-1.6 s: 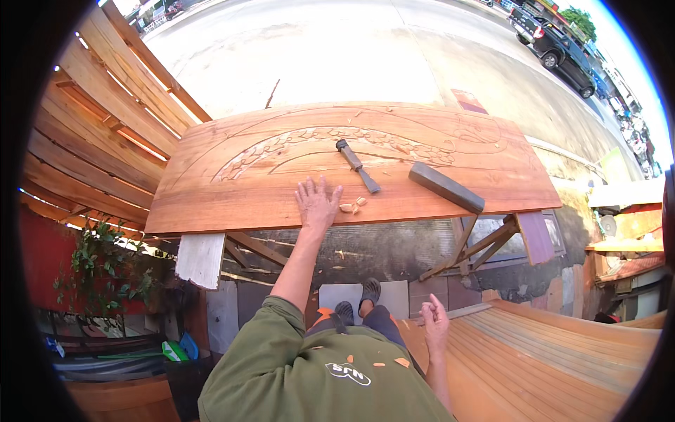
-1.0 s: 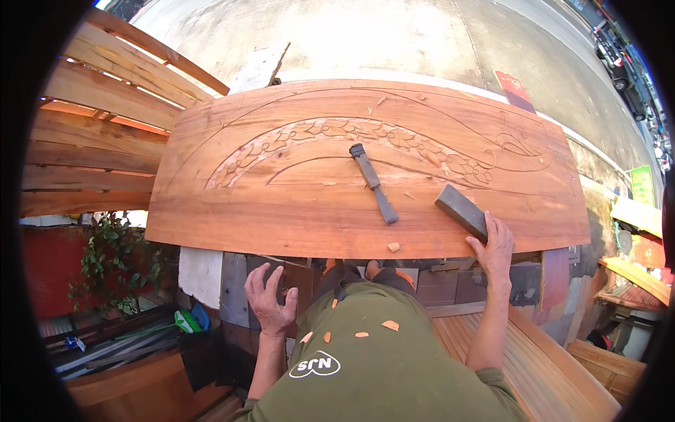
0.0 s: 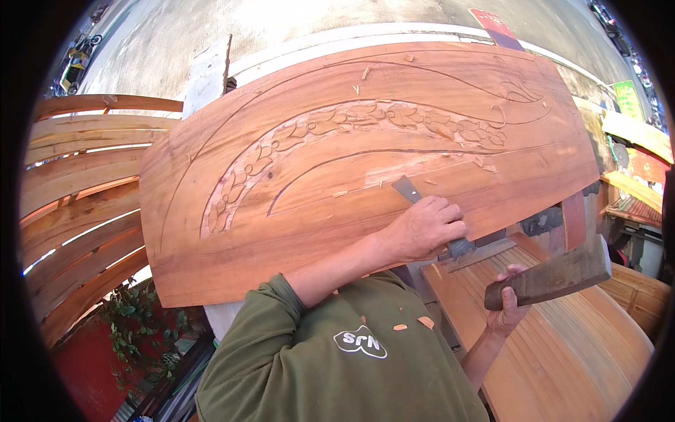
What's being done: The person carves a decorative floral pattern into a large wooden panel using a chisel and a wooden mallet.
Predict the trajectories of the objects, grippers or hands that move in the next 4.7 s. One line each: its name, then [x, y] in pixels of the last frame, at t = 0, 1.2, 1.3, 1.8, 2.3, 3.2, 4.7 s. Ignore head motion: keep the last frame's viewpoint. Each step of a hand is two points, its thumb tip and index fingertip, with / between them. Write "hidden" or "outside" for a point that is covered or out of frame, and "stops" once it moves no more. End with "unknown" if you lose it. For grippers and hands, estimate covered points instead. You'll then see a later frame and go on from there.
flat metal chisel: [432, 217] [389, 208] [393, 214] [388, 212] [372, 212] [344, 124] [357, 133]
dark wooden block mallet: [551, 277] [424, 317] [438, 294] [385, 325] [411, 297] [489, 131] [361, 77]
left hand: [449, 243]/[460, 233] [405, 238]/[402, 234] [411, 243]/[403, 237] [406, 242]/[397, 236] [388, 245]/[395, 241] [351, 77]/[348, 86] [365, 93]/[358, 97]
right hand: [505, 288]/[519, 269] [392, 312]/[430, 290] [394, 304]/[436, 287] [383, 304]/[421, 291] [394, 303]/[434, 282] [468, 167]/[483, 135] [400, 94]/[377, 66]

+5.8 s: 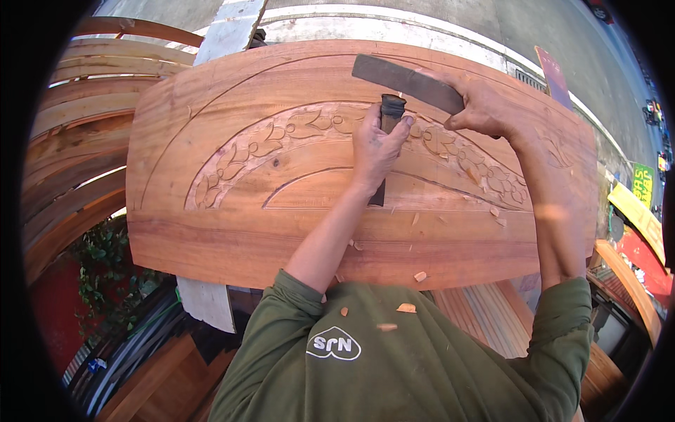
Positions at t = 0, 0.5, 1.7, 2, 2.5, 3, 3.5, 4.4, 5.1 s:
flat metal chisel: [384, 151] [369, 133] [373, 142] [371, 145] [374, 146] [375, 147] [374, 151] [367, 129] [366, 137]
dark wooden block mallet: [416, 88] [475, 63] [410, 83] [406, 93] [440, 51] [454, 40] [421, 80] [437, 45] [428, 52]
left hand: [412, 117]/[403, 113] [390, 90]/[385, 93] [398, 106]/[389, 106] [395, 107]/[387, 107] [402, 112]/[392, 110] [401, 111]/[393, 109] [401, 116]/[392, 112] [395, 96]/[386, 98] [394, 101]/[385, 103]
right hand: [448, 120]/[431, 71] [466, 103]/[479, 53] [445, 108]/[427, 58] [436, 104]/[422, 51] [452, 91]/[451, 40] [441, 85]/[447, 42] [442, 123]/[425, 68] [433, 92]/[438, 54] [433, 93]/[431, 48]

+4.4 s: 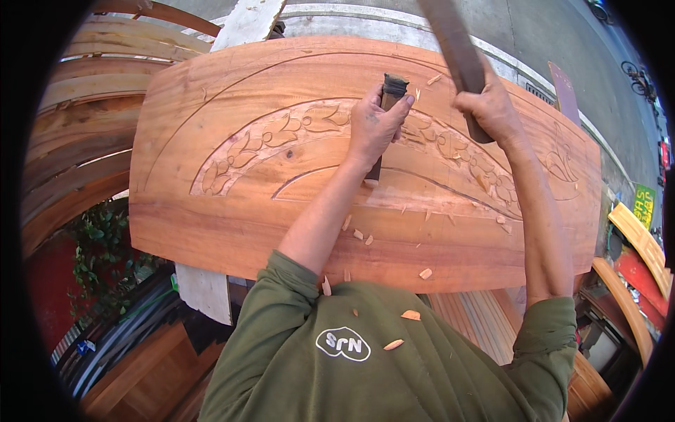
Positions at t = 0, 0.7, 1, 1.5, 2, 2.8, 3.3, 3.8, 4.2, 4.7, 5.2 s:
flat metal chisel: [383, 129] [381, 136] [383, 139] [376, 143] [377, 145] [389, 135] [393, 139] [386, 153] [340, 129] [352, 128] [357, 130]
dark wooden block mallet: [458, 53] [447, 59] [490, 39] [420, 88] [486, 43] [501, 65] [491, 41] [421, 100] [506, 60] [553, 39] [408, 69]
left hand: [413, 98]/[404, 100] [412, 104]/[402, 104] [413, 105]/[405, 105] [408, 110]/[398, 110] [408, 110]/[400, 111] [411, 93]/[405, 95] [419, 102]/[410, 104] [410, 114]/[400, 115] [364, 86]/[357, 86] [367, 83]/[360, 87] [381, 91]/[372, 92]
right hand: [451, 98]/[457, 61] [450, 99]/[450, 55] [463, 76]/[472, 42] [447, 110]/[436, 59] [457, 93]/[465, 49] [479, 99]/[497, 58] [465, 83]/[473, 41] [454, 127]/[434, 73] [481, 98]/[499, 65] [538, 18]/[540, 11] [452, 94]/[427, 45]

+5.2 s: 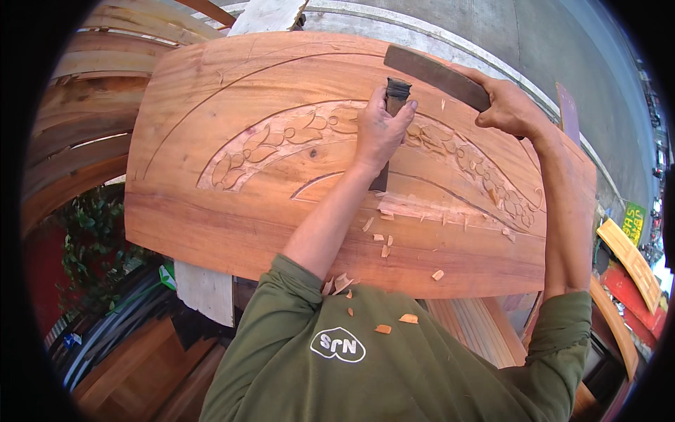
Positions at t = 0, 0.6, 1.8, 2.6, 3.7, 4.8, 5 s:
flat metal chisel: [388, 135] [391, 137] [385, 147] [388, 151] [398, 136] [398, 149] [393, 151]
dark wooden block mallet: [443, 81] [509, 41] [417, 94] [425, 99] [542, 77] [488, 67] [431, 101]
left hand: [418, 101]/[407, 100] [419, 106]/[407, 100] [418, 111]/[406, 109] [420, 120]/[408, 116] [427, 100]/[416, 100] [432, 119]/[418, 114] [426, 122]/[413, 115]
right hand: [481, 113]/[464, 62] [477, 71]/[489, 40] [458, 109]/[458, 57] [457, 133]/[442, 79] [505, 81]/[523, 59] [473, 108]/[478, 59] [464, 137]/[456, 77]

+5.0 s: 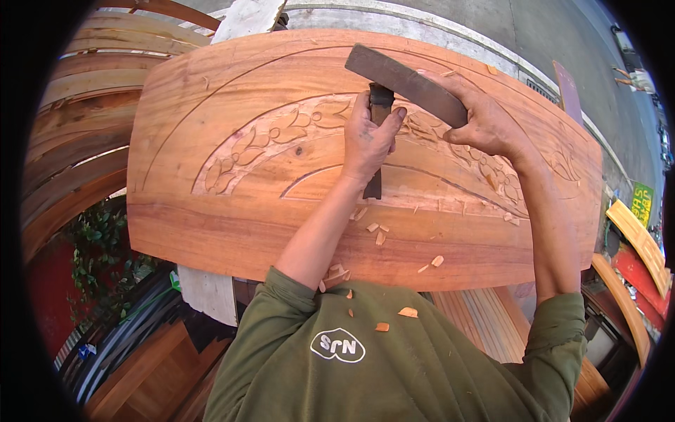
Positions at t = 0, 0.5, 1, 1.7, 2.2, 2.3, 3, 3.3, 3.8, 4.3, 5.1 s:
flat metal chisel: [377, 141] [380, 147] [329, 248] [418, 288] [332, 285] [318, 286] [357, 202] [413, 149] [434, 138] [433, 145] [433, 148]
dark wooden block mallet: [411, 87] [437, 66] [534, 226] [537, 239] [537, 241] [536, 240] [535, 234] [536, 210] [555, 97] [462, 93] [476, 81]
left hand: [408, 108]/[395, 102] [408, 112]/[397, 107] [340, 247]/[356, 214] [421, 296]/[437, 278] [335, 286]/[345, 260] [332, 285]/[333, 258] [332, 161]/[347, 151] [409, 98]/[415, 106] [452, 95]/[445, 101] [465, 109]/[453, 107] [464, 117]/[451, 111]
right hand: [451, 120]/[435, 59] [448, 118]/[441, 57] [508, 233]/[525, 223] [522, 239]/[529, 232] [524, 240]/[531, 234] [524, 239]/[530, 234] [516, 240]/[520, 232] [509, 234]/[524, 216] [528, 118]/[541, 89] [501, 121]/[493, 72] [509, 121]/[494, 71]

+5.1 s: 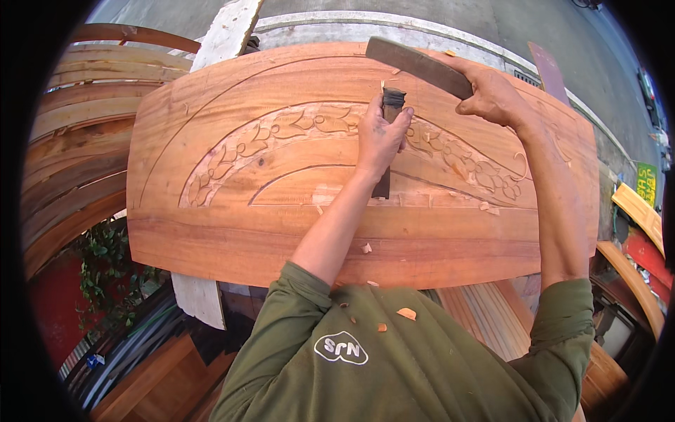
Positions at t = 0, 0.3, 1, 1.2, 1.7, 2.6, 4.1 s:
flat metal chisel: [387, 143] [385, 145] [385, 147] [383, 150] [389, 138] [401, 145] [334, 250]
dark wooden block mallet: [424, 70] [415, 88] [415, 81] [409, 98] [461, 62] [473, 47] [510, 212]
left hand: [413, 107]/[402, 104] [409, 107]/[398, 104] [409, 113]/[397, 107] [407, 110]/[396, 107] [405, 96]/[396, 96] [423, 112]/[410, 105] [335, 249]/[341, 223]
right hand: [466, 103]/[442, 56] [456, 112]/[434, 62] [452, 125]/[430, 69] [449, 131]/[419, 77] [460, 107]/[472, 50] [463, 94]/[458, 42] [465, 229]/[472, 224]

